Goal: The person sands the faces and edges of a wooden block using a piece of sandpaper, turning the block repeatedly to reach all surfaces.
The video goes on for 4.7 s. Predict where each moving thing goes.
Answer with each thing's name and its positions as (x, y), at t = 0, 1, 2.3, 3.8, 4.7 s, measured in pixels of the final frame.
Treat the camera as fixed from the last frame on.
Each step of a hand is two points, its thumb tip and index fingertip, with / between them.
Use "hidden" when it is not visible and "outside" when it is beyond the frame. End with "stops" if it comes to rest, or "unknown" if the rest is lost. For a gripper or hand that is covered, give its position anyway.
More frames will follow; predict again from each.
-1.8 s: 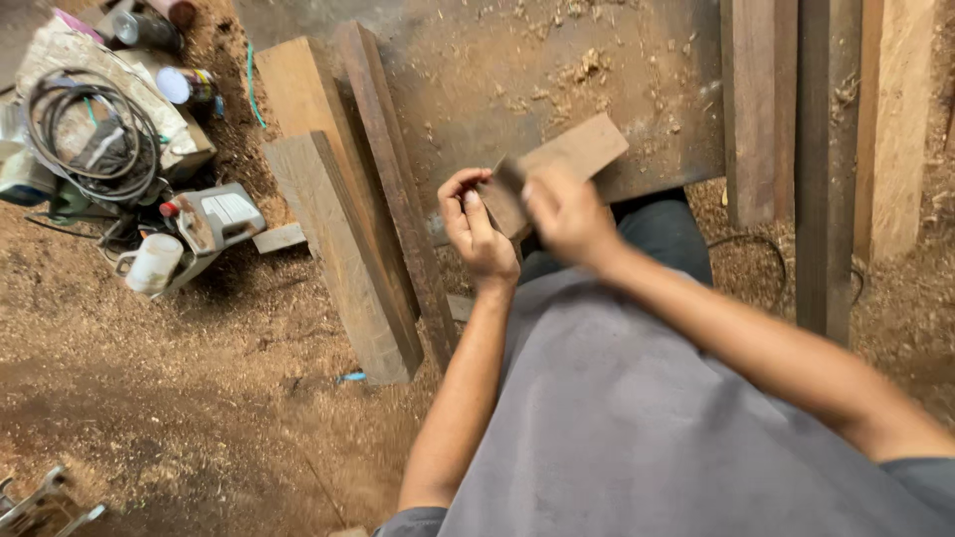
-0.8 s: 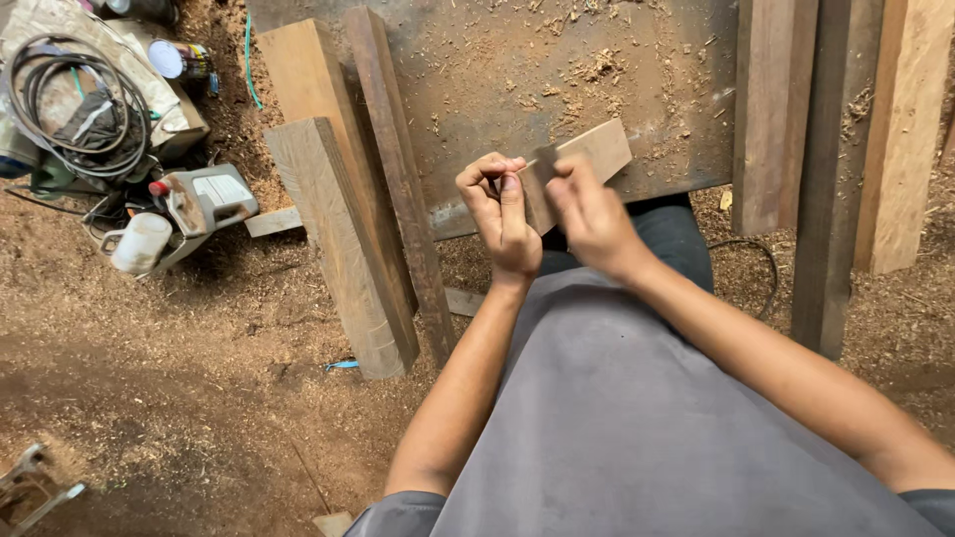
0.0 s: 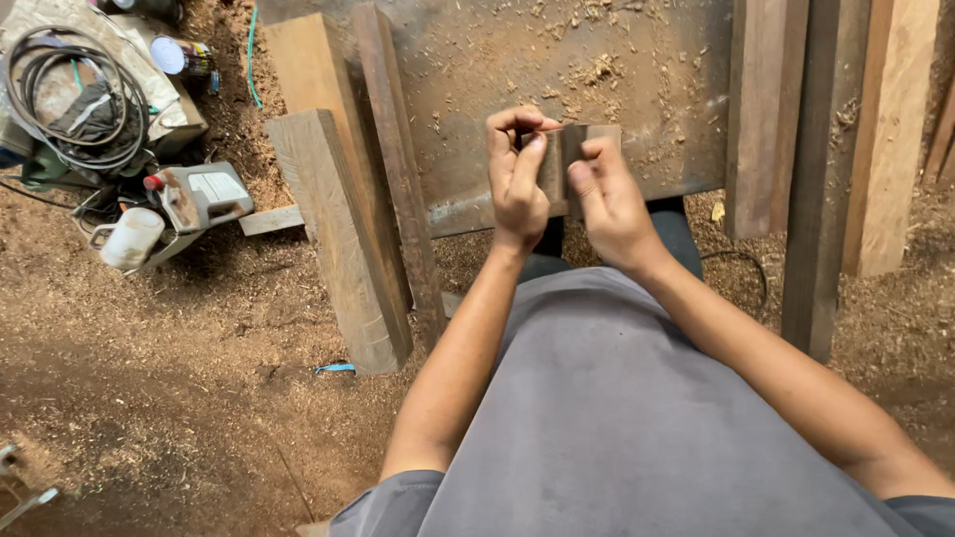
wooden block: (570, 161) (566, 169) (560, 157) (589, 141) (588, 171)
piece of sandpaper: (573, 149) (547, 143) (528, 185) (577, 142) (580, 171)
left hand: (536, 145)/(534, 122) (493, 186)/(496, 171) (471, 165)/(480, 150) (565, 166)/(546, 127) (579, 226)/(561, 176)
right hand: (587, 175)/(585, 172) (556, 168)/(555, 155) (561, 207)/(549, 181) (599, 166)/(588, 136) (601, 127)/(568, 149)

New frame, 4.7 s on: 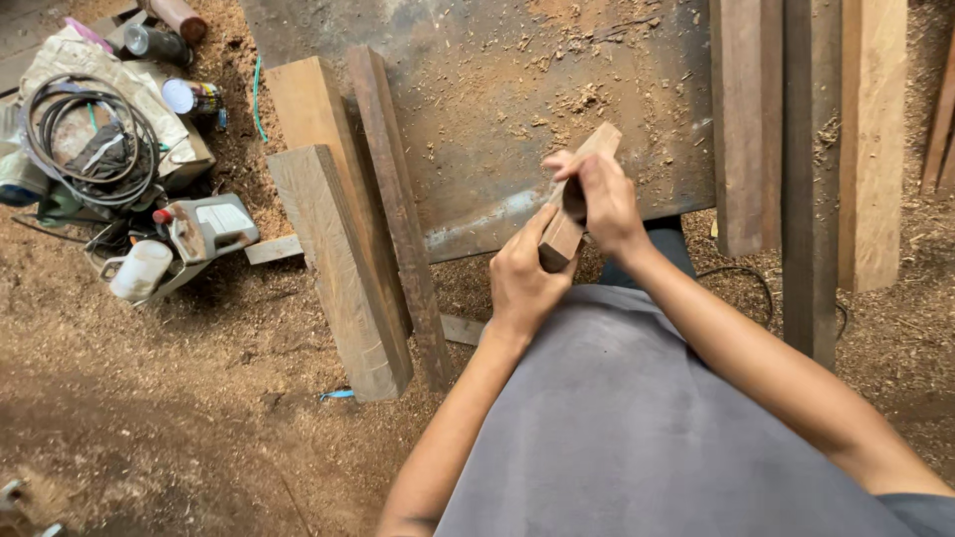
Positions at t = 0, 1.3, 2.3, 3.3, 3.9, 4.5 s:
wooden block: (579, 197) (582, 200) (614, 160) (604, 162) stops
piece of sandpaper: (571, 197) (575, 205) (620, 174) (609, 201) (602, 155) (604, 142)
left hand: (573, 249)/(552, 203) (582, 250)/(554, 209) (625, 205)/(593, 169) (611, 210)/(587, 194) (620, 204)/(585, 168) (619, 203)/(582, 173)
right hand: (588, 155)/(559, 176) (580, 166)/(558, 175) (635, 124)/(588, 160) (630, 145)/(587, 177) (612, 119)/(574, 143) (612, 113)/(572, 125)

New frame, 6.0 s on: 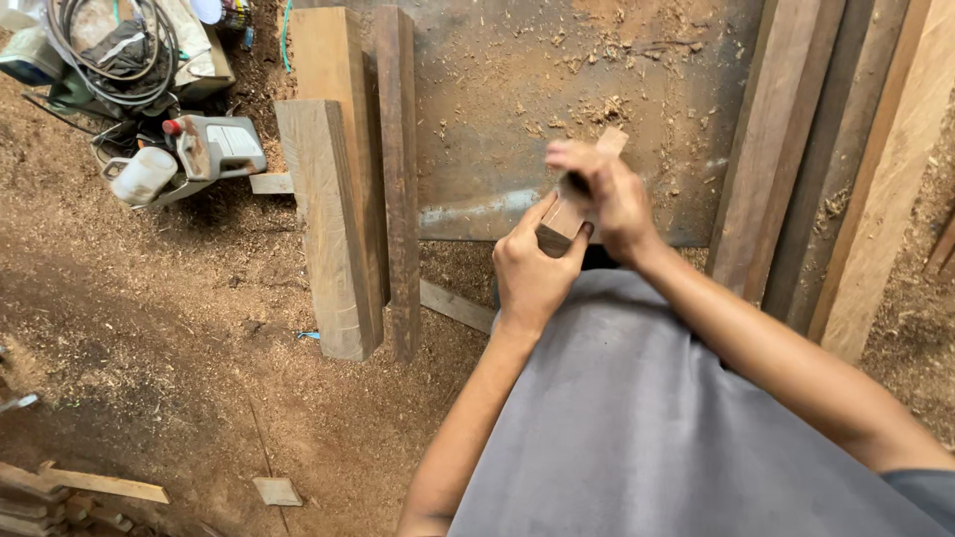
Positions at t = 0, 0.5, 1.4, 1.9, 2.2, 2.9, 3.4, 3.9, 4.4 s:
wooden block: (579, 194) (581, 188) (578, 206) (576, 200) (577, 202) (568, 193) (576, 202) (585, 224) (582, 220)
piece of sandpaper: (576, 188) (553, 239) (594, 173) (591, 169) (593, 176) (542, 221) (571, 206) (592, 204) (560, 256)
left hand: (585, 227)/(555, 192) (578, 237)/(554, 226) (584, 242)/(552, 204) (588, 233)/(553, 199) (588, 235)/(551, 201) (568, 233)/(545, 219) (586, 232)/(558, 202) (588, 277)/(552, 238) (581, 270)/(557, 241)
right hand: (601, 159)/(550, 155) (577, 206)/(536, 202) (600, 142)/(568, 155) (607, 126)/(564, 151) (603, 127)/(562, 166) (565, 186)/(531, 204) (593, 167)/(548, 188) (588, 183)/(563, 179) (574, 218)/(537, 214)

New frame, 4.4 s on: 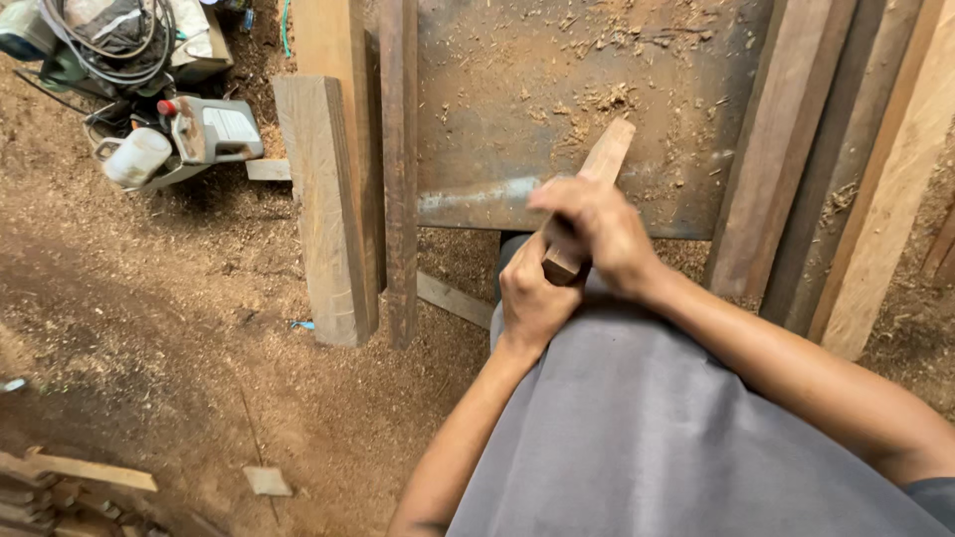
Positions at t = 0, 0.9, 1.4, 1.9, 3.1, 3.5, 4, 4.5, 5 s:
wooden block: (586, 201) (584, 183) (581, 185) (581, 190) (591, 168) (582, 185) (568, 194) (555, 190) (558, 169)
piece of sandpaper: (564, 236) (553, 242) (553, 219) (553, 205) (566, 189) (574, 172) (570, 178) (559, 174) (536, 177)
left hand: (584, 253)/(561, 223) (578, 230)/(558, 210) (578, 234)/(559, 220) (580, 234)/(556, 222) (588, 203)/(573, 191) (595, 195)/(572, 184) (592, 196)/(565, 184) (583, 187)/(554, 171) (569, 192)/(539, 176)
right hand: (579, 196)/(542, 194) (580, 215)/(538, 199) (572, 205)/(519, 177) (563, 187)/(524, 169) (592, 140)/(532, 152) (604, 117)/(530, 149) (604, 127)/(534, 160) (584, 131)/(523, 155) (556, 146)/(506, 149)

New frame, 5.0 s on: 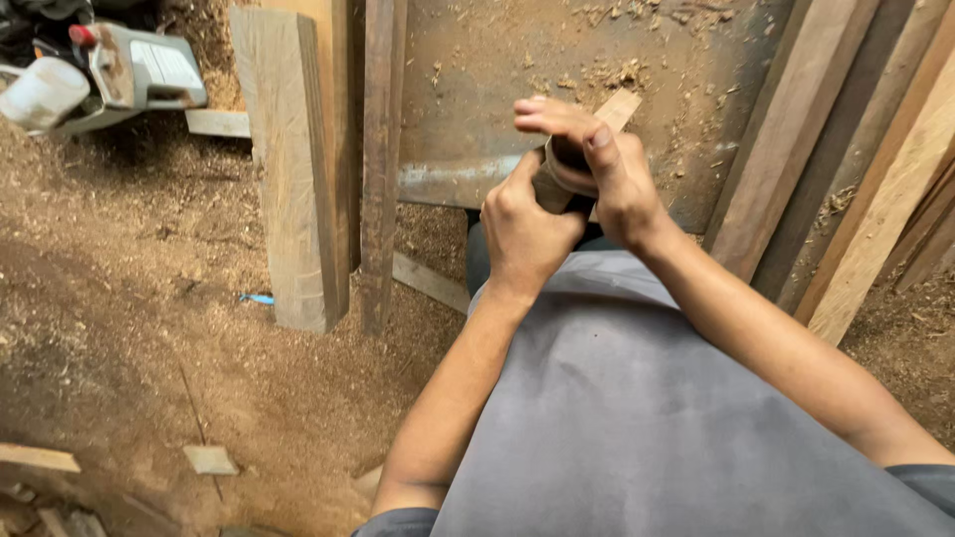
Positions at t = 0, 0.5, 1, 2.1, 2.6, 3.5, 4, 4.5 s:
wooden block: (582, 157) (580, 161) (589, 158) (569, 216) (585, 219) (564, 185) (564, 198) (571, 190)
piece of sandpaper: (569, 164) (581, 152) (583, 152) (591, 166) (605, 187) (558, 166) (584, 164) (551, 191)
left hand: (593, 183)/(560, 163) (590, 178)/(554, 146) (594, 187)/(560, 157) (570, 259)/(547, 202) (593, 242)/(579, 193) (557, 206)/(535, 173) (550, 227)/(527, 195) (560, 226)/(536, 191)
right hand: (604, 131)/(530, 129) (620, 112)/(547, 126) (613, 128)/(554, 133) (617, 140)/(579, 136) (643, 154)/(577, 160) (585, 120)/(534, 146) (602, 127)/(556, 135) (588, 178)/(540, 152)

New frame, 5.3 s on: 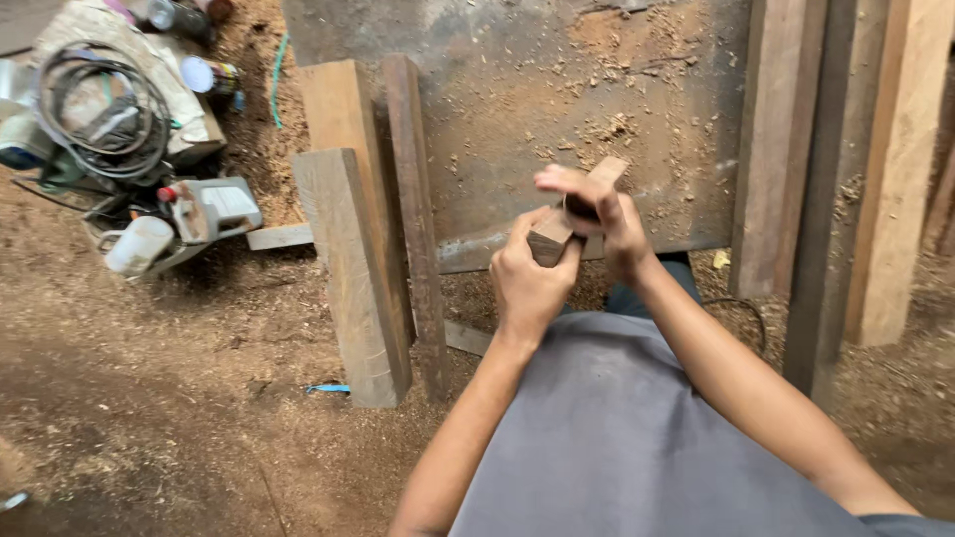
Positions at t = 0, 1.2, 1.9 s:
piece of sandpaper: (580, 213) (608, 193) (591, 161)
left hand: (579, 233)/(550, 208) (609, 236)/(557, 173) (615, 252)/(561, 200)
right hand: (618, 202)/(552, 192) (648, 157)/(604, 167) (583, 163)/(589, 158)

